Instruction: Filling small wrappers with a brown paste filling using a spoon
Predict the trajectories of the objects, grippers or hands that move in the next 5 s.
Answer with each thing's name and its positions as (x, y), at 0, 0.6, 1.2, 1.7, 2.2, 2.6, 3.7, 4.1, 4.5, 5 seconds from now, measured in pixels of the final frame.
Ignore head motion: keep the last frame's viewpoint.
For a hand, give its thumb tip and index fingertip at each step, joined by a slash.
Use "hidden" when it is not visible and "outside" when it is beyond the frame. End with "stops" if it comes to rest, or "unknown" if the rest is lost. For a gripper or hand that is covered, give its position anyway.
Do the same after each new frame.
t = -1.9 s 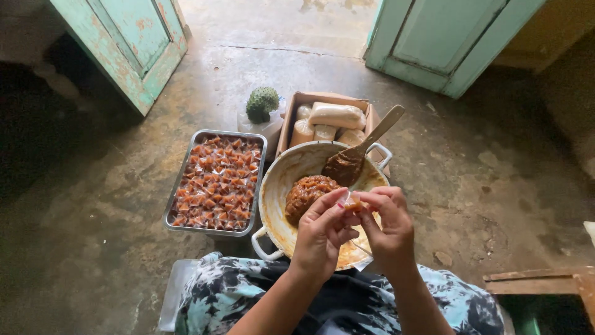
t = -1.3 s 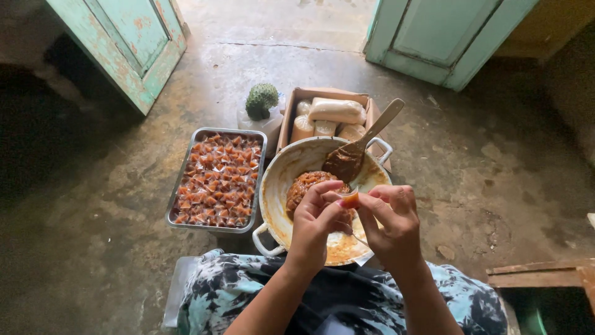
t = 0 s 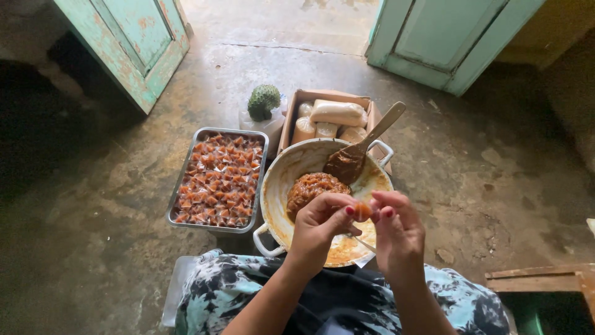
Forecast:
small metal spoon: (363, 244) (363, 244) (363, 244) (363, 244) (363, 244) (363, 244) (363, 244) (363, 244) (354, 234) (346, 227)
small clear wrapper for brown paste: (363, 211) (365, 219) (365, 223) (360, 225) (365, 223) (365, 224) (206, 196) hidden hidden hidden
left hand: (353, 211)/(356, 208) (361, 229)/(360, 220) (364, 235)/(361, 228) (351, 221)/(343, 208) (363, 232)/(363, 223) (364, 235)/(363, 229) (200, 190)/(204, 189) (308, 266)/(312, 257) (337, 331)/(341, 317) (341, 329)/(346, 326)
right hand: (388, 212)/(373, 200) (375, 230)/(372, 227) (372, 238)/(371, 230) (375, 227)/(366, 221) (374, 235)/(375, 228) (372, 236)/(371, 234) (373, 228)/(370, 213) (370, 224)/(370, 217) (374, 243)/(374, 239) (362, 235)/(359, 232)

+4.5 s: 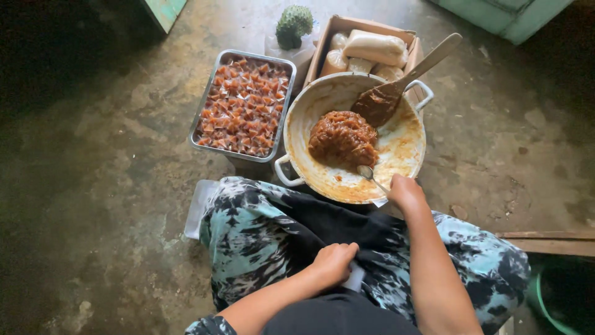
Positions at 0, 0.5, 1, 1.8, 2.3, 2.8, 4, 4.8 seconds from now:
small metal spoon: (376, 182) (368, 173) (351, 159) (348, 167) (351, 164) (351, 162) (356, 164) (346, 168)
left hand: (345, 267)/(350, 255) (350, 266)/(355, 264) (345, 274)/(350, 272) (345, 272)/(350, 270) stops
right hand: (395, 193)/(395, 190) (384, 184)/(381, 180) (358, 178)/(359, 167) (355, 183)/(354, 174) (366, 182)/(358, 169) (366, 179)/(358, 165) (369, 180)/(361, 169) (362, 182)/(352, 170)

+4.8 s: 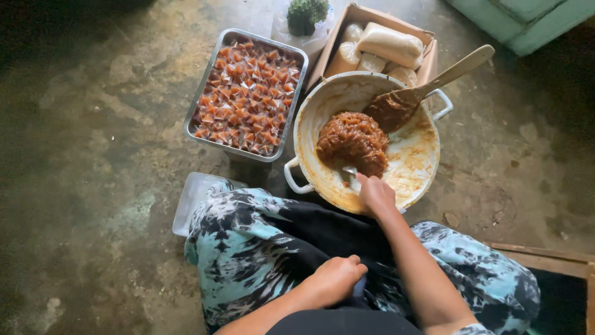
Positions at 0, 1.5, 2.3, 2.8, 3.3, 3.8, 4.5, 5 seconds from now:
small metal spoon: (353, 173) (428, 212) (397, 226) (395, 218) (413, 204) (384, 188) (413, 213) (413, 213)
small clear wrapper for brown paste: hidden hidden (365, 192) (369, 192) (363, 187) (354, 186) (361, 200) (371, 195)
left hand: (345, 284)/(354, 279) (354, 213)/(360, 199) (369, 210)/(363, 176) (369, 208)/(360, 175) (361, 198)/(350, 169) (345, 196)/(337, 167) (349, 193)/(351, 190) (366, 211)/(366, 187)
right hand: (368, 188)/(357, 174) (418, 221)/(412, 192) (393, 231)/(389, 214) (390, 233)/(389, 217) (405, 224)/(404, 205) (385, 196)/(383, 196) (374, 209)/(368, 192) (386, 211)/(378, 180)

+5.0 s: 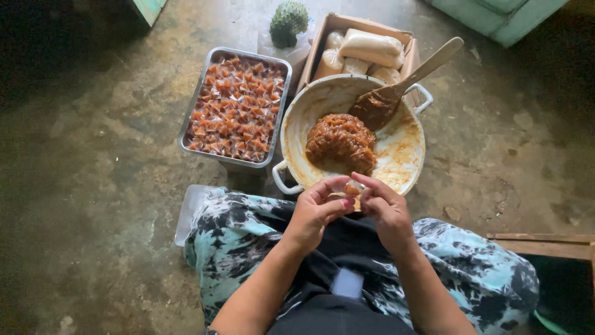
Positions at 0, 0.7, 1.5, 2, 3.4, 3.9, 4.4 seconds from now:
small clear wrapper for brown paste: (352, 188) (350, 194) (368, 216) (364, 211) (364, 208) (386, 201) (409, 179)
left hand: (349, 204)/(348, 181) (349, 197)/(345, 183) (361, 221)/(364, 198) (361, 217)/(361, 199) (356, 211)/(361, 198) (381, 189)/(383, 185) (400, 166)/(398, 168)
right hand: (368, 202)/(357, 173) (364, 202)/(365, 196) (398, 213)/(390, 203) (386, 220)/(392, 212) (381, 217)/(374, 202) (401, 188)/(400, 195) (424, 167)/(420, 172)

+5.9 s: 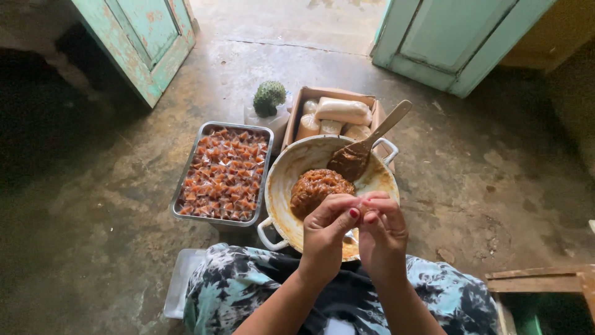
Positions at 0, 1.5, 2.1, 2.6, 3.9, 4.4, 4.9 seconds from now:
small clear wrapper for brown paste: (362, 207) (364, 212) (367, 214) (365, 213) (354, 202) (350, 197) (363, 203)
left hand: (357, 212)/(360, 204) (360, 220)/(361, 211) (366, 229)/(362, 220) (363, 225)/(362, 220) (347, 205)/(353, 194) (342, 199)/(342, 187) (354, 204)/(356, 198)
right hand: (371, 217)/(368, 209) (373, 221)/(372, 218) (372, 225)/(373, 224) (372, 225)/(371, 221) (372, 207)/(361, 199) (359, 199)/(358, 196) (377, 202)/(363, 197)

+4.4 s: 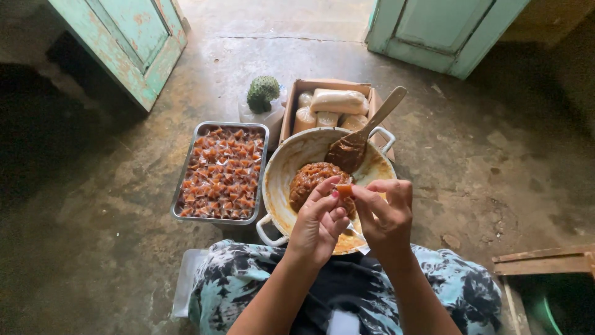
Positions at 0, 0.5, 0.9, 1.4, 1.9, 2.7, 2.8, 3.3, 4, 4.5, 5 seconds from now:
small metal spoon: (356, 234) (356, 234) (356, 234) (356, 234) (356, 234) (351, 223) (351, 215) (334, 203) (328, 202) (324, 206) (326, 211)
small clear wrapper for brown paste: (344, 190) (357, 196) (354, 202) (302, 191) hidden hidden hidden hidden hidden hidden hidden
left hand: (336, 192)/(336, 180) (348, 198)/(349, 191) (351, 209)/(352, 205) (294, 196)/(301, 188) (205, 164)/(201, 160) (350, 317)/(350, 308) (349, 311)/(348, 310) (347, 320)/(352, 314) (347, 325)/(352, 317) (350, 322)/(352, 316) (349, 321)/(353, 314)
right hand: (353, 192)/(350, 190) (370, 195)/(357, 190) (361, 210)/(361, 207) (365, 200)/(363, 191) (373, 202)/(370, 196) (357, 226)/(363, 225) (358, 221)/(363, 220) (345, 219)/(338, 206) (340, 219)/(332, 203) (334, 223)/(329, 208) (343, 223)/(331, 213)

